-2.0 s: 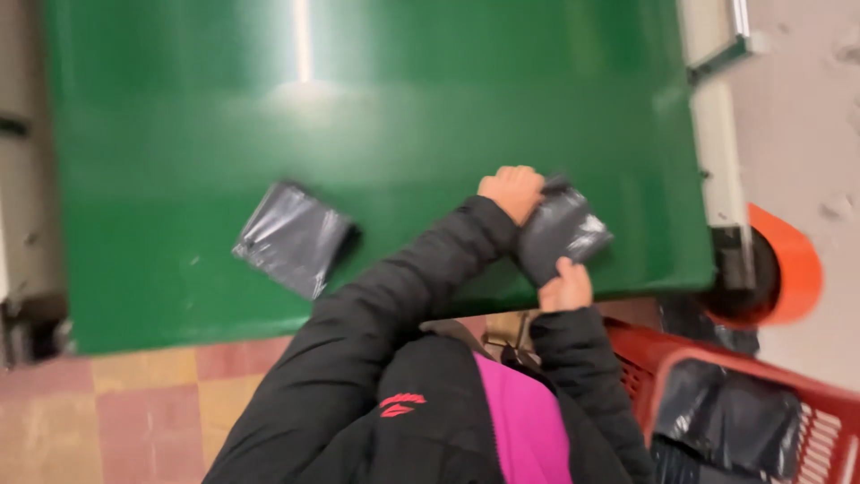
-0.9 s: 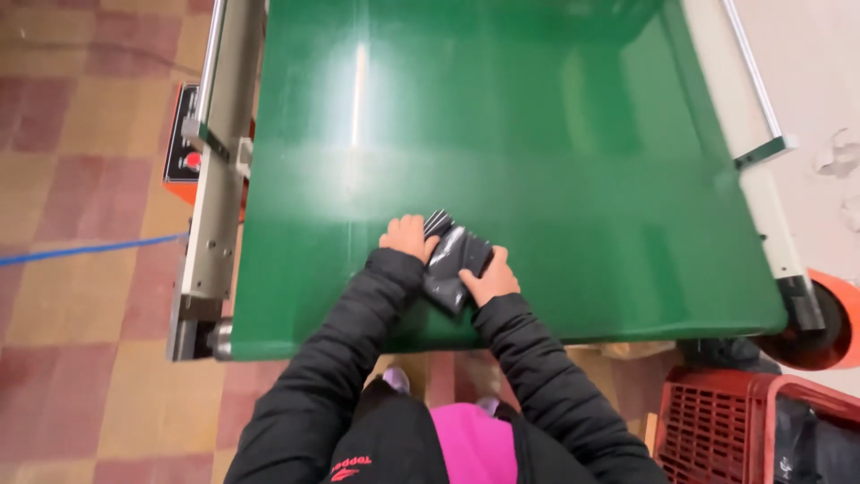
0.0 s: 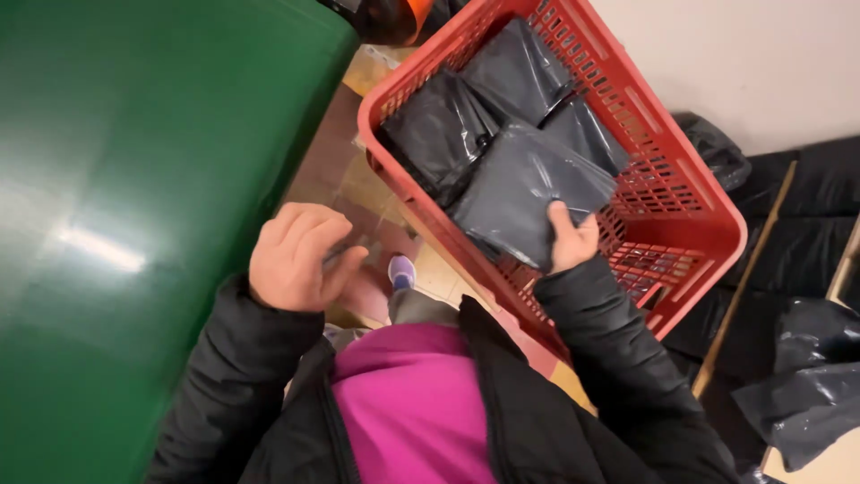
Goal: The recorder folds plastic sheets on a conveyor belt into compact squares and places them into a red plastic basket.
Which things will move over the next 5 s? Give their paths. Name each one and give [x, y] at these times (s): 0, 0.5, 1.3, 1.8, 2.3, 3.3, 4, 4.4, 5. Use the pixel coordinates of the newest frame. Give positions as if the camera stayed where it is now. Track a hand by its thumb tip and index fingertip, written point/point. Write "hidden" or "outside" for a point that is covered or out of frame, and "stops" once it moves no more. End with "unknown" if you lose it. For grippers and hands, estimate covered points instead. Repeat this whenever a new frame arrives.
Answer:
black plastic sheet: [531, 199] [507, 222] hidden hidden hidden hidden hidden hidden hidden
black plastic sheet: [531, 192] [506, 219] [500, 194] [473, 214] hidden hidden hidden hidden hidden
black plastic sheet: hidden hidden hidden outside outside outside outside [25, 364] [43, 357]
left hand: [358, 248]/[344, 226] [379, 243]/[373, 225] [344, 285]/[331, 277] [216, 378]/[152, 379] outside outside outside outside [34, 458]/[25, 457]
right hand: [547, 206]/[546, 188] [527, 234]/[526, 256] [472, 220]/[481, 175] [453, 191]/[457, 169] [127, 415]/[77, 430] outside outside [20, 368]/outside [23, 457]/outside

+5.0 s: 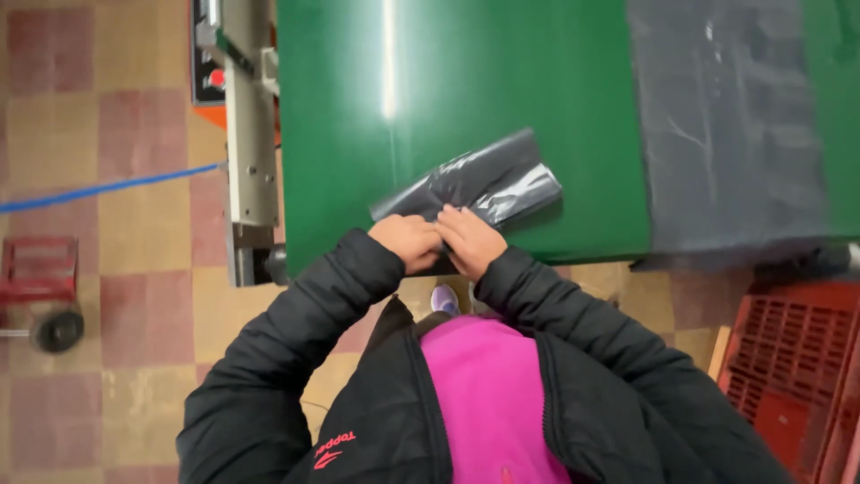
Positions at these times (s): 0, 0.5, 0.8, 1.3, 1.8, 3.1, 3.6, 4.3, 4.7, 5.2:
black plastic sheet: [473, 188] [496, 193] [515, 204] [529, 145] [529, 145] [529, 145] [529, 145] [529, 145] [529, 145] [560, 135]
black plastic sheet: [726, 121] [726, 121] [726, 121] [711, 112] [675, 90] [684, 90] [697, 99] [719, 118] [692, 127] [557, 149]
left hand: [424, 244]/[422, 238] [468, 179]/[445, 184] [516, 208]/[498, 171] [709, 250]/[722, 243] [662, 18]/[656, 19] [560, 45]/[605, 60] [626, 138]/[633, 129] [730, 76]/[700, 66] [688, 120]/[665, 106] [546, 122]/[520, 106]
right hand: [453, 248]/[436, 221] [509, 222]/[499, 201] [592, 298]/[587, 291] [726, 274]/[728, 252] [827, 23]/outside [788, 90]/[790, 75] [725, 134]/[722, 100] [743, 131]/[729, 126] [707, 135]/[709, 114] [582, 155]/[595, 136]

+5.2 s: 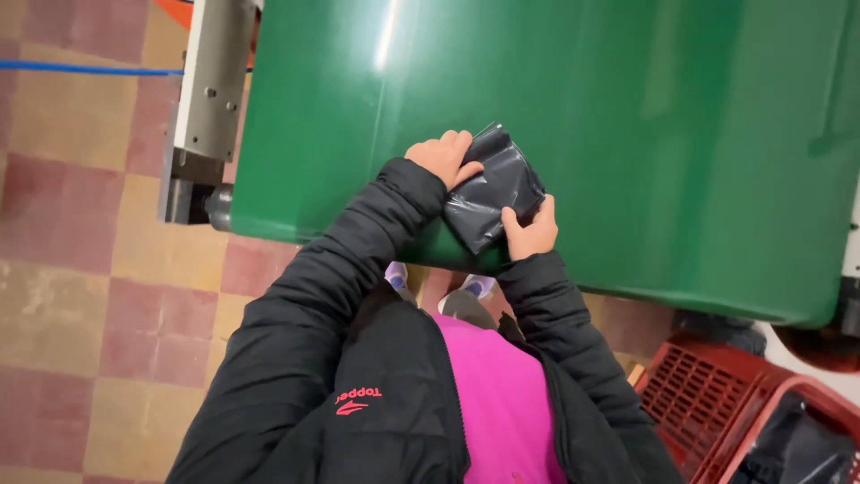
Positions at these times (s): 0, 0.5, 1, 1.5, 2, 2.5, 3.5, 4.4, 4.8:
black plastic sheet: [486, 186] [520, 223] outside [590, 463] [592, 464] hidden hidden hidden hidden
black plastic sheet: [493, 191] [515, 219] [694, 477] [586, 457] [586, 457] hidden hidden hidden hidden
black plastic sheet: hidden hidden hidden hidden hidden outside [394, 60] [370, 38] [380, 63]
left hand: [481, 166]/[461, 141] [495, 206]/[503, 186] [690, 438]/[736, 444] [606, 461]/[621, 458] [600, 443]/[609, 439] outside/[578, 473] [395, 185]/[395, 168] [311, 38]/[304, 47] [364, 71]/[353, 60]
right hand: [506, 209]/[525, 194] [519, 220]/[599, 183] outside [579, 462]/[571, 459] [577, 466]/[567, 482] outside [509, 198]/[503, 161] outside [453, 31]/[463, 4]

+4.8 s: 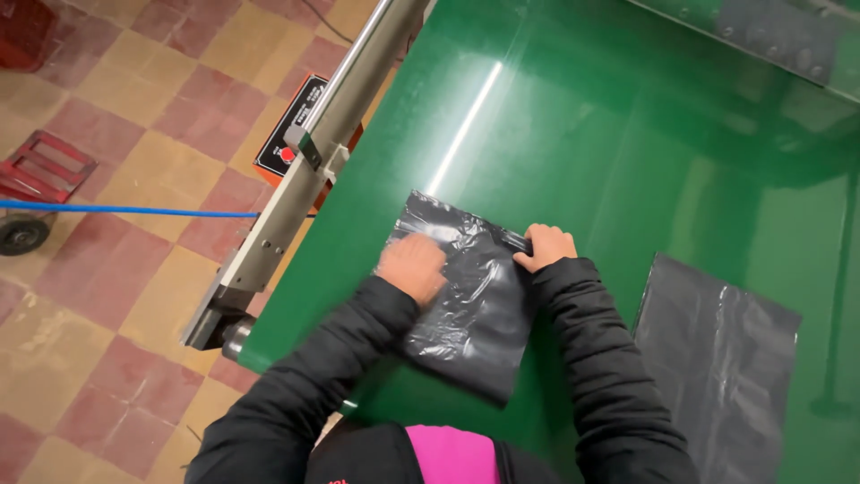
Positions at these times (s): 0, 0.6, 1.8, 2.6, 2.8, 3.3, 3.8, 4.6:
black plastic sheet: [464, 296] [474, 307] [526, 379] [505, 390] [473, 374] stops
black plastic sheet: [712, 376] [712, 376] [712, 376] [712, 376] [712, 376] [647, 422] [614, 377] [604, 375]
left hand: [439, 276]/[433, 265] [415, 217]/[461, 241] [507, 401]/[501, 399] [497, 395]/[479, 358] outside outside [661, 338]/[650, 329] [638, 333]/[639, 315]
right hand: [516, 256]/[529, 239] [539, 324]/[533, 314] [507, 430]/[501, 414] outside outside outside [783, 423]/[806, 412] [741, 376]/[755, 365]

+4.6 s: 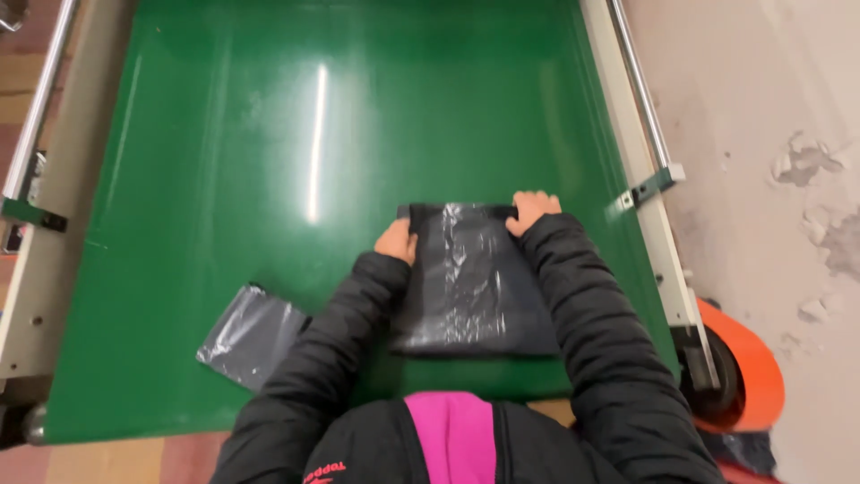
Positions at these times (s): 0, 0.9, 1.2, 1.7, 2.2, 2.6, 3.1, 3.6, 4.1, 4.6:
black plastic sheet: [251, 336] [251, 336] [251, 336] [251, 336] [251, 336] [310, 319] [314, 323] outside outside hidden
black plastic sheet: [470, 278] [480, 314] [477, 327] [488, 336] [504, 354] [326, 315] [323, 328] outside outside outside
left hand: [415, 234]/[409, 217] [386, 274]/[425, 281] [419, 378]/[422, 354] [457, 315]/[456, 333] [451, 375]/[435, 361] [266, 317]/[244, 311] [297, 308]/[272, 299] outside outside outside
right hand: [507, 224]/[517, 208] [540, 356]/[531, 345] [491, 387]/[487, 353] [502, 379]/[495, 364] [494, 386]/[511, 361] [317, 347]/[336, 316] [312, 352]/[350, 313] outside outside outside

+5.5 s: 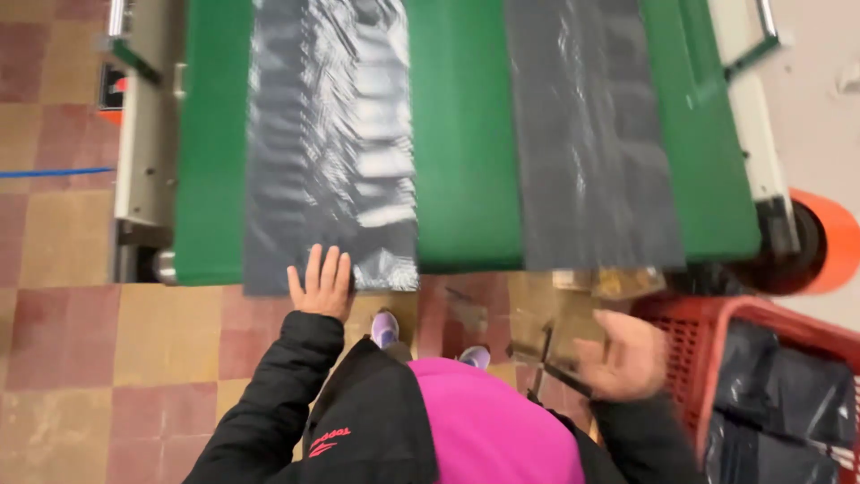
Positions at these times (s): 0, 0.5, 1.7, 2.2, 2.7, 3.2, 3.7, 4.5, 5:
black plastic sheet: [331, 141] [336, 161] [356, 104] [351, 108] [352, 118] [366, 142] [384, 167] [387, 187] [387, 187]
black plastic sheet: [591, 128] [591, 128] [591, 128] [591, 128] [591, 128] [591, 128] [591, 128] [591, 128] [609, 180]
left hand: [346, 275]/[343, 253] [315, 283]/[316, 279] [287, 157]/[275, 156] [363, 134]/[344, 95] [275, 87]/[333, 97] [315, 181]/[302, 136] [355, 164]/[359, 177] [511, 251]/[533, 241] [591, 260]/[619, 251]
right hand: [581, 340]/[603, 316] [395, 260]/[379, 233] [426, 164]/[441, 137] [402, 67]/[406, 28] [393, 75]/[389, 63] [417, 173]/[414, 168] [389, 212]/[383, 203] [535, 276]/[531, 260] [653, 302]/[654, 291]

